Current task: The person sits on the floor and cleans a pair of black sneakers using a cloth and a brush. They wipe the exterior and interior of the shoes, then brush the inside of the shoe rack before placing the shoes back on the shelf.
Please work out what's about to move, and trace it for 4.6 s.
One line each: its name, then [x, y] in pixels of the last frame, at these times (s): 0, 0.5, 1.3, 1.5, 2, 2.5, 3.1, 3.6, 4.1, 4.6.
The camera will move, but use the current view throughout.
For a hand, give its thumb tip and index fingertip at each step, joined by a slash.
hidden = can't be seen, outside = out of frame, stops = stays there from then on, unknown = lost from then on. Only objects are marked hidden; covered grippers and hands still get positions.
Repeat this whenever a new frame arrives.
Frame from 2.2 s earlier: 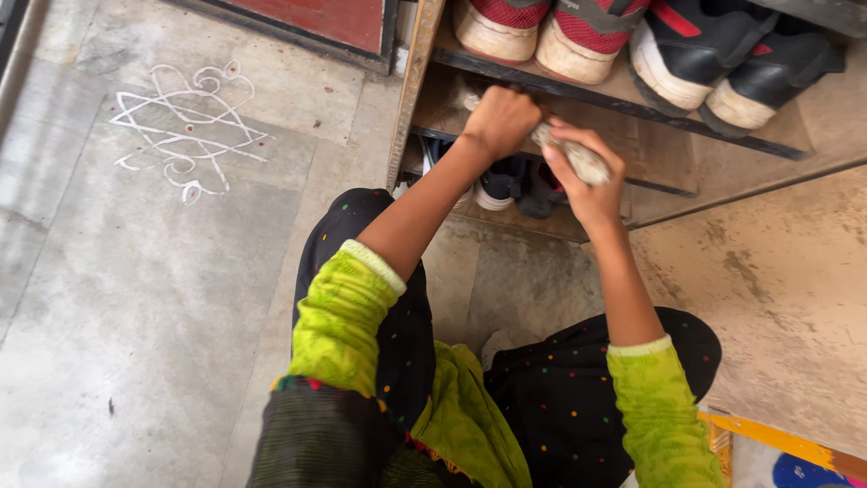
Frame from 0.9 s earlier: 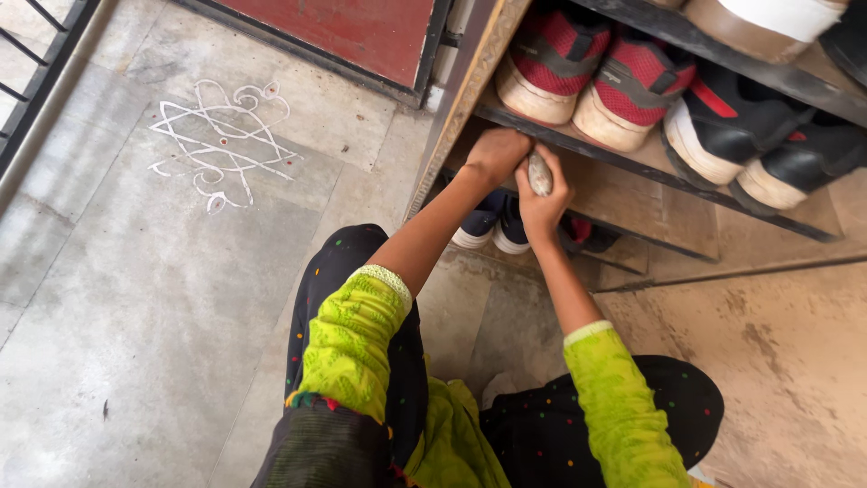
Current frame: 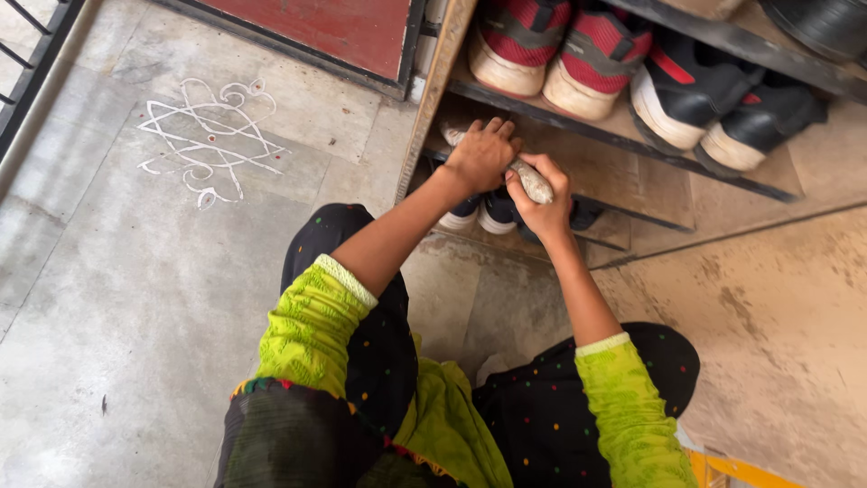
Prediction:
wide paintbrush with worn pale handle: [519, 165] [526, 176] [537, 191] [522, 169] [520, 193] [507, 166] [518, 201] [538, 200] [522, 160] [509, 122]
left hand: [502, 175]/[511, 150] [514, 179]/[540, 166] [519, 197]/[534, 181] [506, 174]/[515, 157] [504, 204]/[504, 187] [490, 168]/[492, 154] [498, 213]/[514, 194] [522, 201]/[544, 187] [506, 156]/[524, 128] [486, 124]/[488, 120]
right hand: [510, 172]/[518, 158] [531, 199]/[538, 175] [571, 206]/[571, 187] [542, 186]/[546, 165] [553, 209]/[551, 191] [509, 183]/[517, 162] [536, 224]/[536, 199] [544, 229]/[560, 205] [508, 165]/[520, 146] [490, 104]/[502, 90]

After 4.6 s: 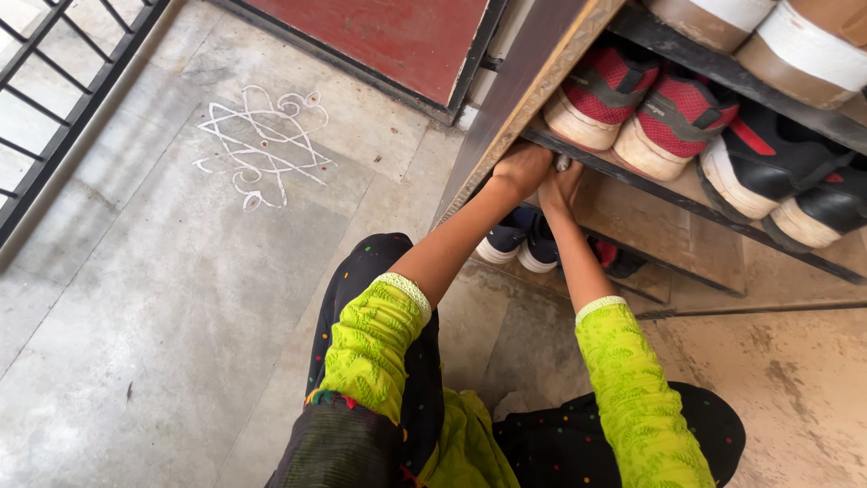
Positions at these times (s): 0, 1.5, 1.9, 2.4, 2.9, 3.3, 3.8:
wide paintbrush with worn pale handle: [562, 163] [567, 223] [599, 249] [585, 232] [609, 236] [580, 208] [585, 177]
left hand: [538, 160]/[540, 157] [544, 224]/[550, 206] [570, 250]/[589, 231] [565, 238]/[573, 216] [584, 229]/[615, 212] [567, 192]/[586, 167] [563, 179]/[565, 171]
right hand: [548, 144]/[561, 131] [586, 249]/[590, 232] [639, 292]/[642, 266] [611, 262]/[613, 242] [633, 282]/[642, 251] [576, 238]/[591, 214] [574, 179]/[586, 164]

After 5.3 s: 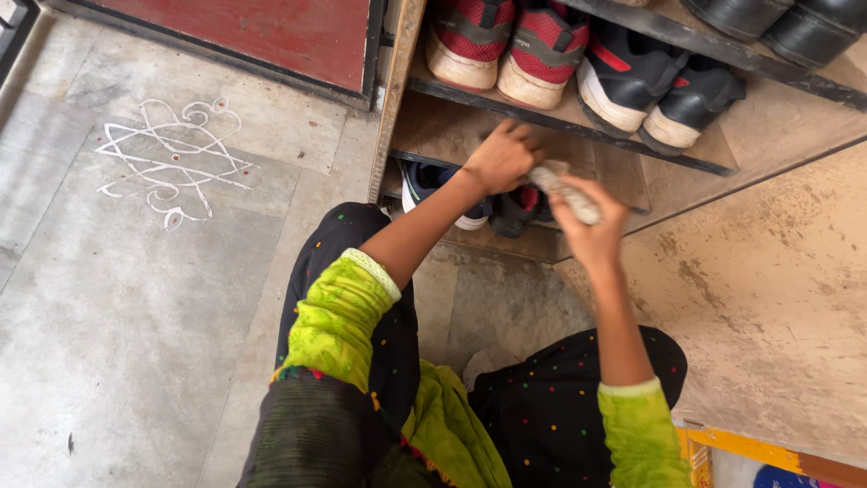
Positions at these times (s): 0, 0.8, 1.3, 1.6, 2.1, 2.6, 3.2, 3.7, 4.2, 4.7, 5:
wide paintbrush with worn pale handle: [545, 178] [556, 188] [497, 141] [492, 128] [471, 142] [505, 207] [483, 175] [497, 165] [514, 133] [572, 150] [585, 175]
left hand: [524, 183]/[539, 158] [530, 182]/[546, 165] [483, 142]/[496, 118] [469, 128]/[470, 129] [461, 153]/[465, 118] [495, 205]/[508, 191] [470, 174]/[486, 154] [483, 158]/[490, 142] [496, 130]/[496, 126] [557, 147]/[557, 138] [564, 183]/[583, 160]
right hand: [554, 199]/[560, 179] [571, 223]/[581, 198] [487, 144]/[500, 127] [482, 120]/[482, 111] [466, 156]/[473, 131] [521, 238]/[521, 206] [491, 198]/[494, 174] [503, 198]/[506, 172] [497, 133]/[504, 116] [556, 140]/[566, 135] [578, 181]/[589, 170]

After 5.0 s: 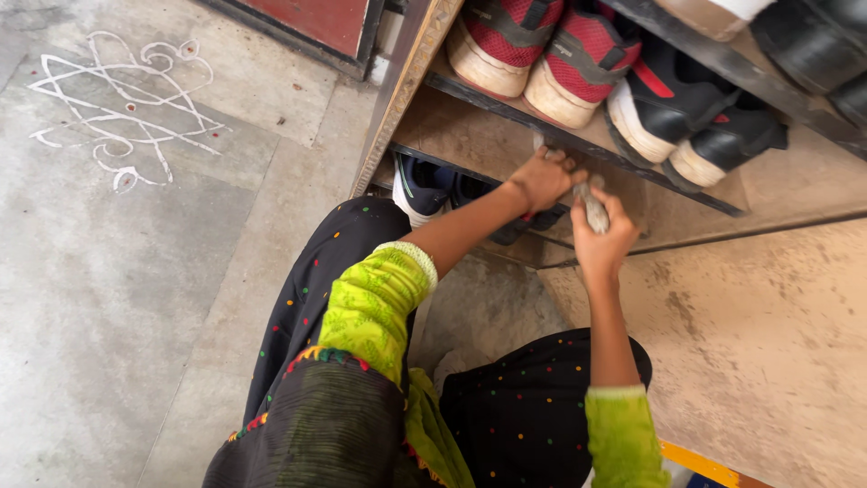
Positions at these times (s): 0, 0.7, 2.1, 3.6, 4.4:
wide paintbrush with worn pale handle: [585, 192] [551, 185] [572, 195] [583, 247] [587, 258]
left hand: [561, 196]/[583, 175] [542, 168]/[556, 159] [549, 200]/[567, 180] [549, 235]/[570, 224] [549, 248]/[574, 236]
right hand: [580, 200]/[592, 190] [550, 206]/[563, 188] [590, 213]/[594, 198] [602, 285]/[614, 270] [601, 299]/[615, 287]

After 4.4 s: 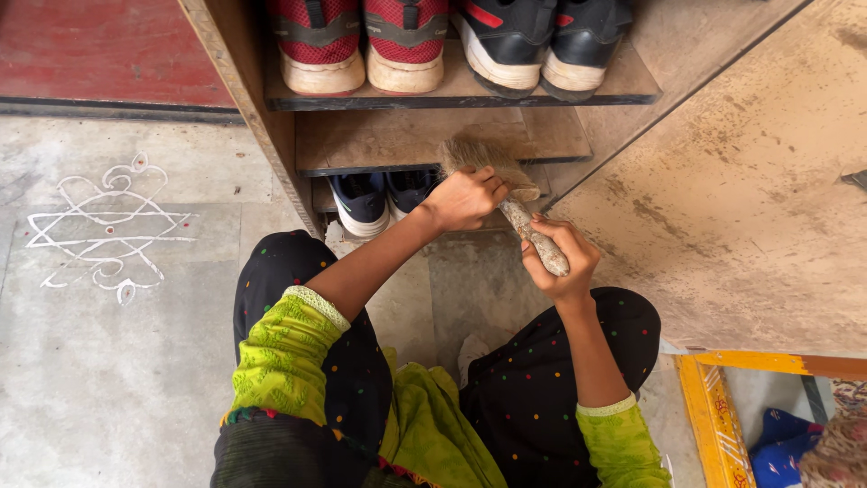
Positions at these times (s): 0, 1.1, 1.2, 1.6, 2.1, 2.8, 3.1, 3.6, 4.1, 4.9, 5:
wide paintbrush with worn pale handle: [511, 206] [510, 209] [509, 209] [510, 210] [496, 157] [518, 124] [535, 142] [543, 185] [488, 138] [544, 138] [546, 138]
left hand: [482, 209]/[500, 188] [483, 212]/[499, 191] [482, 212]/[501, 190] [481, 214]/[501, 191] [472, 155]/[482, 138] [494, 128]/[497, 114] [519, 157]/[529, 128] [523, 182]/[537, 169] [470, 139]/[472, 128] [529, 140]/[528, 137] [531, 140]/[533, 133]
right hand: [529, 241]/[536, 225] [530, 246]/[538, 230] [530, 246]/[536, 230] [531, 246]/[537, 230] [502, 196]/[511, 174] [504, 116]/[513, 107] [534, 150]/[543, 136] [550, 216]/[560, 191] [480, 141]/[487, 119] [534, 128]/[548, 116] [536, 129]/[549, 116]

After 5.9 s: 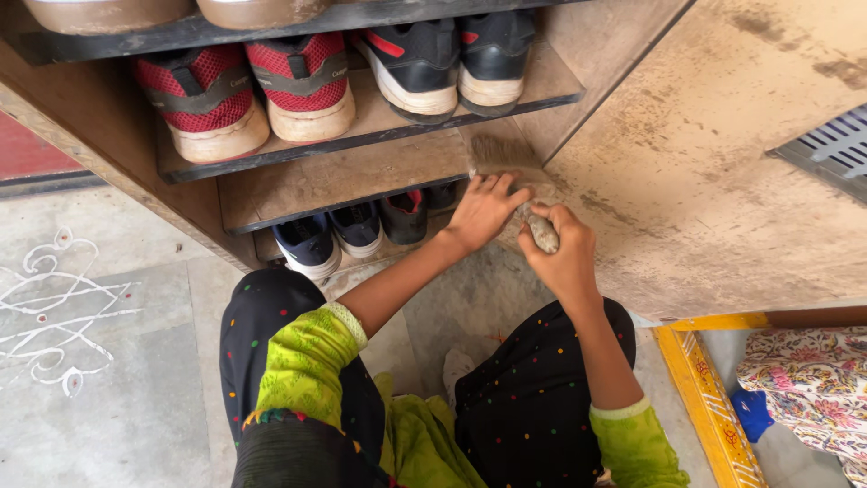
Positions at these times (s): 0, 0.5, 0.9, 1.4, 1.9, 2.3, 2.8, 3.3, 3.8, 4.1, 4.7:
wide paintbrush with worn pale handle: [528, 203] [476, 186] [488, 182] [508, 214] [418, 176] [453, 151] [490, 144] [508, 180] [491, 220] [414, 178] [470, 139]
left hand: [508, 207]/[529, 190] [458, 192]/[475, 171] [470, 184]/[493, 156] [494, 216]/[520, 195] [401, 174]/[411, 145] [440, 158]/[439, 143] [476, 152]/[481, 137] [481, 215]/[508, 181] [462, 209]/[492, 175] [389, 176]/[397, 146] [445, 153]/[455, 134]
right hand: [524, 227]/[537, 213] [481, 223]/[489, 201] [479, 213]/[492, 195] [503, 247]/[517, 230] [425, 212]/[428, 187] [442, 150]/[452, 137] [478, 140]/[491, 125] [497, 207]/[512, 190] [487, 259]/[501, 240] [426, 225]/[431, 202] [454, 132]/[463, 123]

